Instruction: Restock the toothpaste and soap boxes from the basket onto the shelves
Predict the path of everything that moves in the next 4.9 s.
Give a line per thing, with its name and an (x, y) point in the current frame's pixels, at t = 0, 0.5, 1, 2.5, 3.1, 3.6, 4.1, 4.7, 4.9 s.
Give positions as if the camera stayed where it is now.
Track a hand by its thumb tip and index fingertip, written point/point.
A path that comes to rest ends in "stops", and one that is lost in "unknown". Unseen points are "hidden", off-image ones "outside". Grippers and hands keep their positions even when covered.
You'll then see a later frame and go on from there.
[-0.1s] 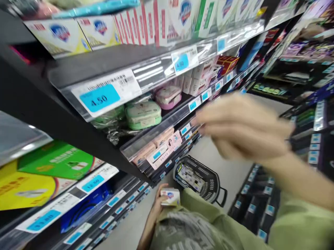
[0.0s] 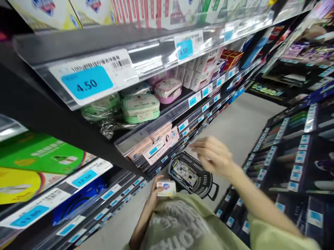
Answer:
white and yellow Safeguard soap box: (166, 188) (173, 181) (166, 181) (174, 181) (174, 182) (173, 182) (169, 182) stops
left hand: (165, 187)/(163, 176) (171, 180)/(167, 167) (169, 190)/(156, 167) (173, 186)/(170, 170) (174, 187)/(171, 171) (173, 189)/(169, 172) (173, 191)/(160, 170) stops
right hand: (197, 153)/(188, 154) (180, 189)/(179, 170) (173, 191)/(173, 173) (182, 176)/(166, 179) (182, 176)/(167, 179) (181, 176)/(167, 178) (179, 178)/(179, 175) stops

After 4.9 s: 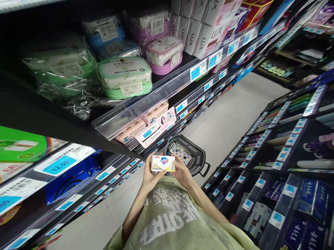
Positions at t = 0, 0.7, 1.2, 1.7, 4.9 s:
white and yellow Safeguard soap box: (163, 164) (162, 162) (162, 162) (162, 163) outside
right hand: (173, 161)/(171, 157) (172, 162)/(173, 157) (171, 163)/(172, 157) (171, 164)/(172, 159) outside

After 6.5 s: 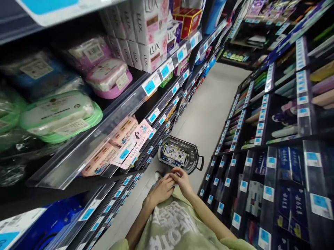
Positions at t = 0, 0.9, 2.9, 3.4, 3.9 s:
left hand: (174, 188)/(178, 184) (178, 170)/(177, 167) unknown
right hand: (171, 173)/(174, 171) (194, 161)/(193, 162) unknown

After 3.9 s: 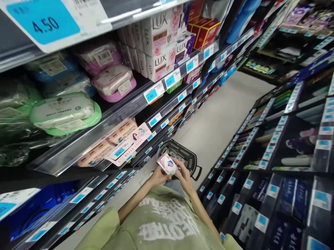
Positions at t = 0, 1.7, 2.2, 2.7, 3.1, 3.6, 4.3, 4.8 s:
white and pink Safeguard soap box: (167, 164) hidden hidden (144, 179) (150, 184) (151, 181) (140, 183) (138, 182)

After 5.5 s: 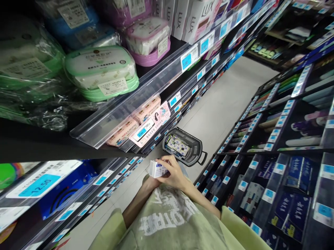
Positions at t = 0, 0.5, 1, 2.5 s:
white and pink Safeguard soap box: (158, 169) (164, 163) (177, 155) hidden
right hand: (158, 174)/(156, 160) (171, 175)/(168, 157) (189, 152)/(169, 150) unknown

